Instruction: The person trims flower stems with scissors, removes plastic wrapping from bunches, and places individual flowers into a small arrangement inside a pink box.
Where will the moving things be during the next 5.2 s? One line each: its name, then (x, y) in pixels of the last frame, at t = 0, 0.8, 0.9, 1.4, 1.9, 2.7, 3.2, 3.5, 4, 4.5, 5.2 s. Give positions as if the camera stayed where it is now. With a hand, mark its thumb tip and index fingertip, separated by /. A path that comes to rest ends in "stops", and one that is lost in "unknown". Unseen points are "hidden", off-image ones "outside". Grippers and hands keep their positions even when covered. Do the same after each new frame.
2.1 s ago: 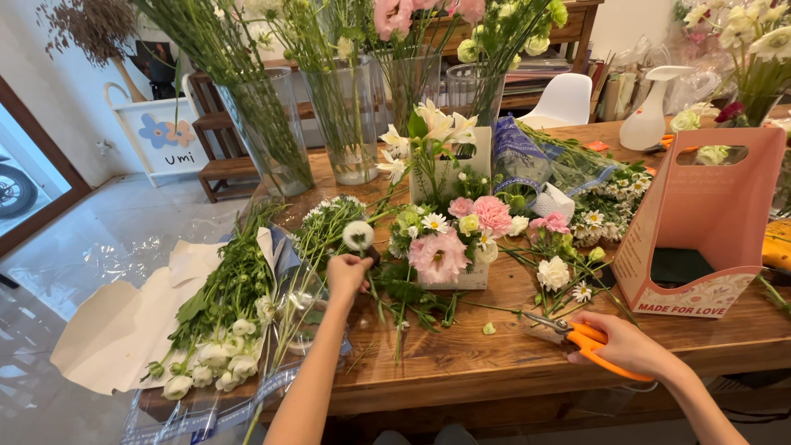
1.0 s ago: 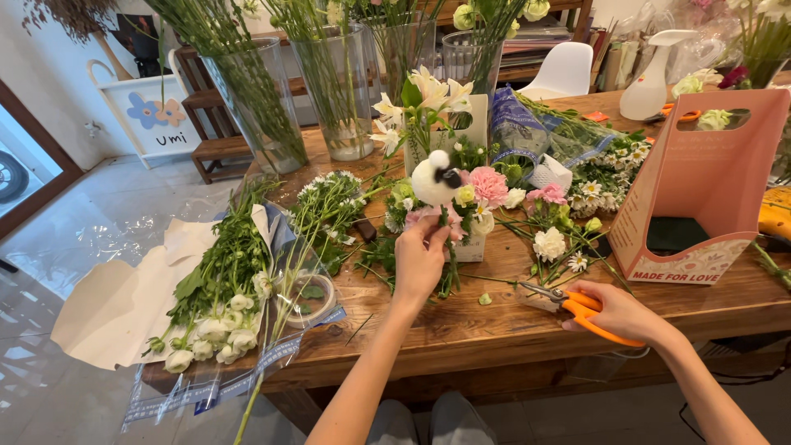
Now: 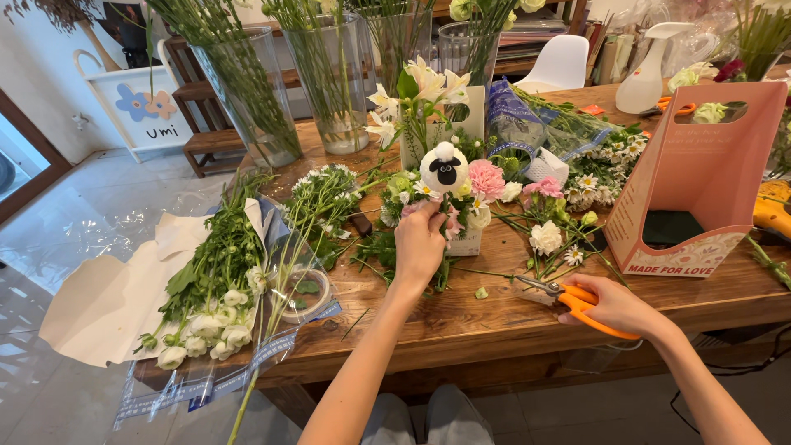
white pompom flower with sheep face: (444, 169) (324, 178) (314, 168) (428, 94) (423, 120) (429, 124) (432, 126) (431, 128) (420, 131) (427, 126) (426, 126)
orange-handled scissors: (573, 300) (450, 328) (465, 327) (551, 311) (554, 303) (554, 301) (540, 298) (542, 299) (546, 296) stops
left hand: (440, 215)/(448, 215) (361, 215)/(370, 214) (359, 202)/(369, 201) (433, 137)/(433, 149) (432, 162)/(415, 167) (436, 162)/(430, 162) (439, 163)/(435, 163) (439, 164)/(433, 164) (427, 164)/(422, 157) (431, 159)/(428, 152) (432, 161)/(428, 155)
right hand: (557, 319)/(559, 298) (447, 285)/(422, 328) (455, 293)/(439, 327) (523, 309)/(536, 318) (530, 298)/(542, 310) (530, 297)/(544, 308) (517, 315)/(531, 301) (519, 320)/(531, 305) (534, 318)/(534, 285) (539, 308)/(532, 276) (508, 213)/(500, 204)

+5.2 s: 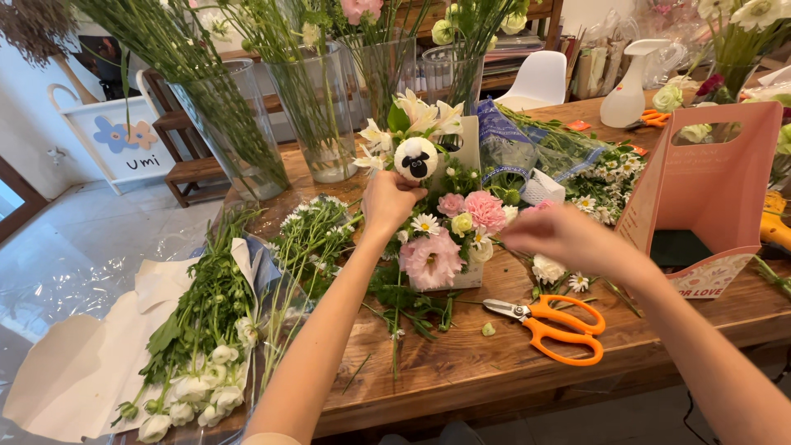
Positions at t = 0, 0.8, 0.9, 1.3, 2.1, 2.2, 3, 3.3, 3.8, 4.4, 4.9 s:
white pompom flower with sheep face: (415, 159) (415, 160) (414, 160) (419, 160) (421, 163) (423, 163) (433, 169) stops
left hand: (423, 195)/(419, 188) (423, 194)/(420, 189) (420, 193)/(418, 189) (420, 194)/(420, 189) (401, 193)/(405, 185) (396, 190)/(400, 181) (395, 191)/(400, 184) (395, 190)/(400, 182) (395, 191)/(401, 184) (394, 192)/(401, 187) (389, 190)/(395, 183)
right hand: (506, 249)/(497, 238) (436, 188)/(429, 181) (434, 198)/(427, 189) (432, 208)/(427, 202) (427, 209)/(436, 206) (430, 209)/(438, 205) (438, 227)/(447, 204) (439, 226)/(445, 204) (444, 215)/(452, 205) (440, 215)/(447, 203) (440, 210)/(446, 194)

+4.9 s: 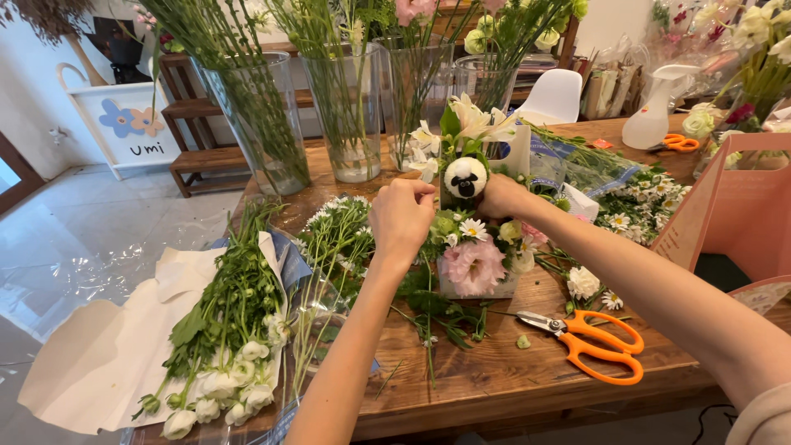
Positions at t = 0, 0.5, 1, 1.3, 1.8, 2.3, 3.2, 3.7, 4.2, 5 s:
left hand: (428, 196)/(434, 189) (434, 195)/(439, 189) (449, 172)/(457, 164) (454, 158)/(469, 152) (463, 159)/(473, 155) (449, 165)/(461, 157) (421, 215)/(427, 209) (424, 220)/(431, 214) (429, 216)/(438, 210) (436, 203)/(436, 201)
right hand: (468, 220)/(474, 204) (472, 224)/(474, 209) (517, 178)/(502, 161) (518, 162)/(498, 147) (517, 162)/(492, 156) (619, 192)/(609, 192) (607, 366)/(587, 325) (588, 363)/(565, 323) (582, 356)/(567, 323) (578, 356)/(565, 325)

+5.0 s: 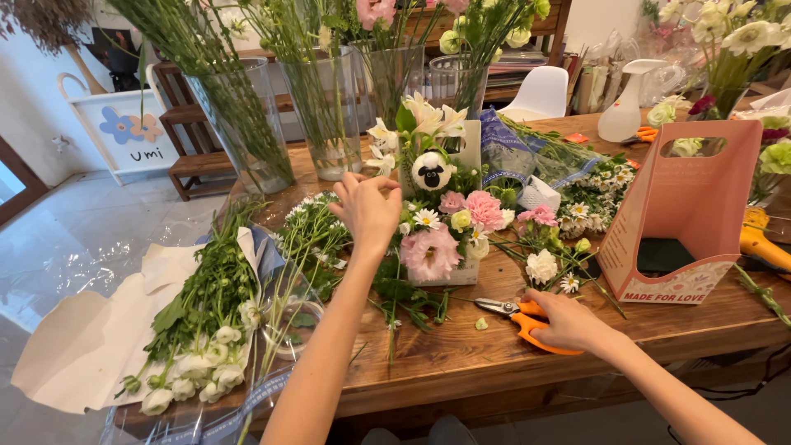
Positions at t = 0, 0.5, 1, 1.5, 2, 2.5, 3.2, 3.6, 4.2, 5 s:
orange-handled scissors: (529, 320) (529, 319) (530, 320) (530, 319) (547, 300) (584, 266) (538, 129) (528, 103) (491, 53) (440, 39)
left hand: (397, 193)/(397, 191) (240, 168)/(223, 152) (376, 291)/(385, 279) (353, 248)/(353, 221) (334, 214)/(325, 186) (316, 187)/(311, 163) (341, 64)/(347, 72) (310, 102)/(312, 111) (424, 64)/(425, 51) (379, 41)/(376, 39)
right hand: (534, 333)/(525, 305) (532, 331)/(524, 304) (535, 331)/(526, 303) (534, 332)/(525, 305) (546, 313)/(544, 282) (568, 260)/(566, 246) (531, 136)/(543, 116) (518, 104)/(525, 85) (487, 48)/(489, 47) (426, 21)/(427, 42)

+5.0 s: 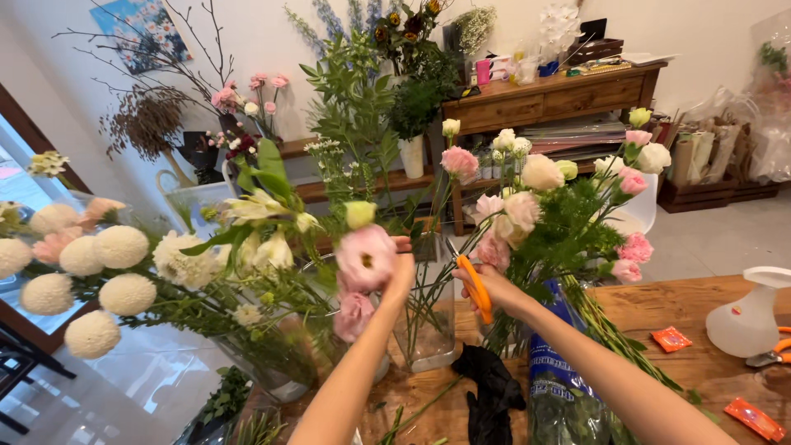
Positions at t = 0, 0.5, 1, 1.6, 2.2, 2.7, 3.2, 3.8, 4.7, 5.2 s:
orange-handled scissors: (471, 282) (468, 281) (469, 281) (469, 284) (531, 289) (576, 301) (592, 297) (579, 289) (552, 318) (595, 369)
dark green leafy branch: (353, 105) (351, 117) (379, 106) (439, 128) (469, 191) (480, 232) (506, 203) (483, 182) (440, 177) (454, 192)
left hand: (406, 251)/(405, 238) (377, 211)/(364, 198) (393, 190)/(386, 184) (447, 227)/(440, 226) (453, 268)/(448, 264) (473, 269)/(466, 247) (509, 209)/(508, 206) (502, 194)/(489, 179) (460, 184)/(446, 167) (470, 220)/(467, 215)
right hand: (451, 272)/(456, 279) (449, 270)/(452, 281) (450, 272)/(452, 278) (451, 269)/(447, 260) (508, 276)/(505, 268) (543, 307)/(531, 269) (569, 305)/(559, 273) (572, 300)/(558, 260) (554, 337)/(542, 289) (600, 392)/(593, 344)

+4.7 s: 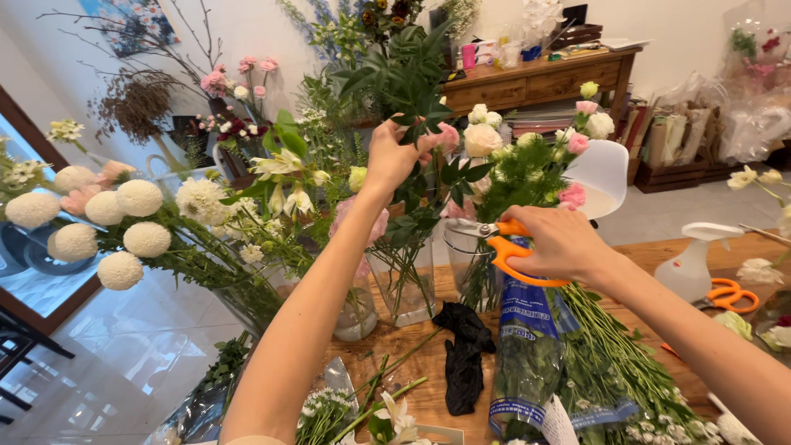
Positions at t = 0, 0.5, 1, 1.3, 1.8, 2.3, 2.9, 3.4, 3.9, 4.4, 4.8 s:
orange-handled scissors: (510, 247) (545, 288) (659, 363) (644, 362) (598, 342) (629, 346) outside outside outside outside outside
dark green leafy branch: (414, 124) (426, 138) (424, 144) (412, 143) (418, 243) (418, 243) hidden hidden hidden hidden hidden
left hand: (434, 136)/(423, 123) (444, 169)/(442, 166) (443, 180)/(443, 173) (429, 168)/(428, 165) (390, 203)/(389, 191) (285, 351)/(293, 345) outside outside outside outside outside
right hand: (511, 261)/(503, 225) (547, 304)/(545, 270) (661, 380)/(659, 345) (639, 378)/(635, 343) (597, 358)/(590, 326) (603, 354)/(615, 327) outside outside outside outside outside

